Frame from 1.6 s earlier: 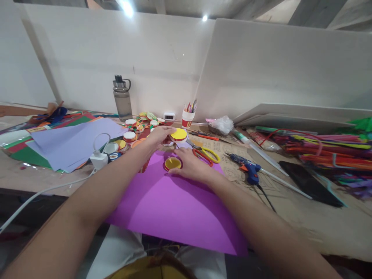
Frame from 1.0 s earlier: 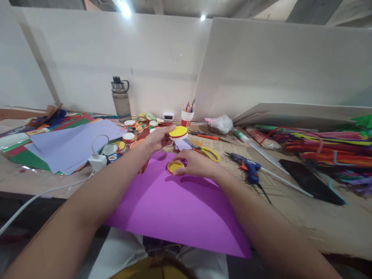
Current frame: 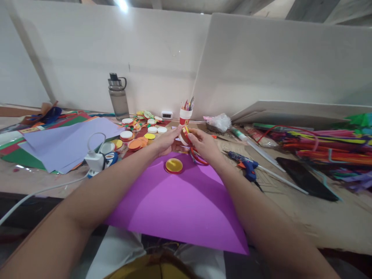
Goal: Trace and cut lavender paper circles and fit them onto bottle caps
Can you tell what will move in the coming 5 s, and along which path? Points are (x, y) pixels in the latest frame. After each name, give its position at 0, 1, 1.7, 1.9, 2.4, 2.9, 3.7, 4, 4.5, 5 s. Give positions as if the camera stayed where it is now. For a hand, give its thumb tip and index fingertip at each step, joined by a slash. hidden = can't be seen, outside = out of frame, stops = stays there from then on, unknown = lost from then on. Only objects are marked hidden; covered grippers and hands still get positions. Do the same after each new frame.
yellow, red and white bottle-cap case: (184, 136) (188, 130) (180, 131) (185, 130) (189, 134) (191, 136) (178, 129) (184, 129) (188, 130) (188, 132)
left hand: (184, 124)/(191, 133) (179, 131)/(183, 116) (172, 129)/(172, 122) (178, 131)/(179, 121) (189, 136)/(187, 126) (192, 147)/(197, 126) (173, 132)/(180, 115) (181, 130)/(184, 121) (183, 126)/(189, 128) (182, 126)/(187, 131)
right hand: (187, 134)/(183, 130) (200, 121)/(191, 124) (189, 128)/(183, 134) (198, 122)/(189, 126) (195, 126)/(191, 128) (193, 127)/(192, 132) (184, 134)/(186, 133) (190, 131)/(194, 135) (193, 133)/(193, 138) (193, 133)/(193, 137)

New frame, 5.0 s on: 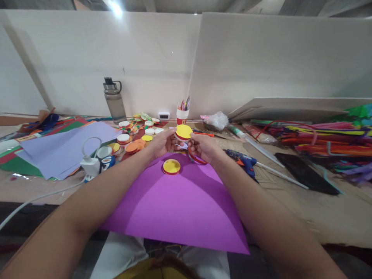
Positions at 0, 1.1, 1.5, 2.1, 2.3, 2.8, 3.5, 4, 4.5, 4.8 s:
yellow, red and white bottle-cap case: (184, 133) (183, 139) (180, 130) (183, 130) (184, 130) (184, 129) (183, 129) (183, 128) (180, 131) (176, 131)
left hand: (178, 127)/(184, 131) (186, 137)/(191, 136) (178, 128)/(183, 125) (181, 127)/(188, 125) (179, 121)/(190, 120) (178, 124)/(181, 114) (182, 125)/(188, 117) (179, 125)/(183, 117) (185, 133)/(186, 122) (175, 134)/(179, 115)
right hand: (189, 133)/(189, 138) (181, 136)/(178, 125) (179, 138)/(181, 121) (187, 133)/(190, 119) (183, 136)/(186, 120) (181, 137)/(186, 118) (182, 137)/(186, 118) (181, 137)/(185, 119) (180, 141)/(181, 120) (183, 134)/(183, 122)

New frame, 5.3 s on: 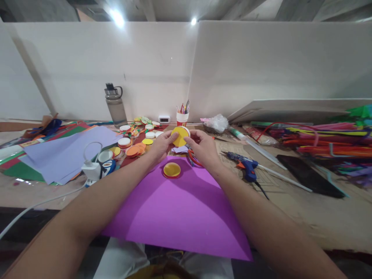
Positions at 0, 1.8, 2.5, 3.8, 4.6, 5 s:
yellow, red and white bottle-cap case: (180, 136) (172, 142) (178, 165) stops
yellow, red and white bottle-cap case: (171, 170) (172, 171) (179, 151) (186, 142) (188, 139) (188, 139)
left hand: (179, 132)/(182, 135) (171, 135)/(171, 136) (176, 156)/(174, 156) (188, 155)/(187, 136) (186, 142)/(187, 133) (182, 135)/(188, 135)
right hand: (184, 137)/(184, 133) (170, 182)/(166, 169) (179, 148)/(174, 150) (187, 147)/(182, 130) (182, 145)/(188, 129) (184, 146)/(187, 127)

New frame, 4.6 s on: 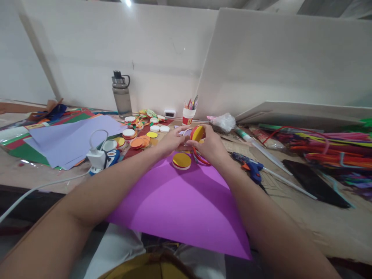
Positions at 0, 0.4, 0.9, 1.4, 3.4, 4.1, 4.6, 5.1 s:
yellow, red and white bottle-cap case: (194, 135) (195, 135) (191, 130) (191, 128) (166, 149) stops
red and yellow scissors: (201, 157) (201, 157) (201, 157) (201, 157) (203, 144) (201, 137) (211, 127) (208, 131)
lavender paper strip: (181, 131) (181, 131) (181, 131) (181, 131) (184, 135) (188, 120) (171, 101) (179, 116)
left hand: (192, 138)/(194, 129) (189, 130)/(195, 131) (189, 130)/(193, 125) (192, 131)/(191, 126) (183, 140)/(180, 134) (186, 130)/(187, 125) (165, 112)/(167, 107) (172, 123)/(174, 118)
right hand: (187, 140)/(195, 125) (190, 142)/(194, 123) (193, 132)/(192, 122) (194, 133)/(193, 131) (195, 145)/(194, 144) (193, 138)/(193, 129) (196, 128)/(201, 128) (200, 133)/(204, 140)

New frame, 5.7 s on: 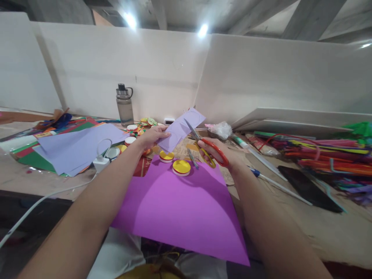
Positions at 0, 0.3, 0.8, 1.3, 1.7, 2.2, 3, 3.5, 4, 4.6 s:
red and yellow scissors: (203, 143) (202, 143) (199, 145) (200, 145) (201, 147) (206, 142) (204, 144) (199, 148) stops
lavender paper strip: (181, 129) (181, 130) (181, 133) (184, 136) (184, 138) (182, 143) (170, 126) (177, 132) stops
left hand: (173, 135)/(176, 129) (173, 136)/(176, 130) (173, 140)/(177, 135) (174, 143)/(179, 138) (176, 144)/(180, 141) (180, 145)/(182, 137) (164, 129)/(164, 125) (171, 135)/(175, 129) stops
right hand: (195, 142)/(204, 150) (195, 141)/(205, 149) (190, 145)/(200, 152) (191, 145)/(200, 151) (191, 145)/(199, 151) (195, 138)/(200, 140) (194, 145)/(202, 147) (189, 148)/(197, 153) stops

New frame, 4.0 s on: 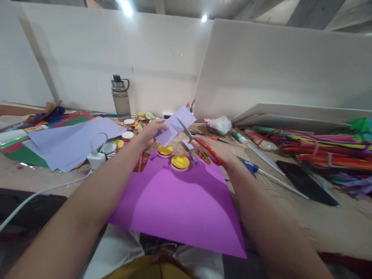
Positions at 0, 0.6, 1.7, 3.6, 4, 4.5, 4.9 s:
red and yellow scissors: (198, 143) (197, 143) (196, 142) (203, 150) (217, 153) stops
lavender paper strip: (175, 126) (175, 126) (178, 129) (176, 130) (183, 133) (174, 128) (171, 127)
left hand: (169, 130)/(172, 124) (170, 129)/(174, 123) (172, 132)/(177, 127) (174, 125)/(175, 124) (184, 127)/(184, 127) (173, 123)/(172, 121) (173, 126)/(171, 118)
right hand: (188, 142)/(196, 148) (187, 142)/(196, 148) (187, 141)/(196, 148) (201, 148)/(203, 148) (191, 139)/(188, 138) (180, 145)/(187, 144) (187, 141)/(186, 139)

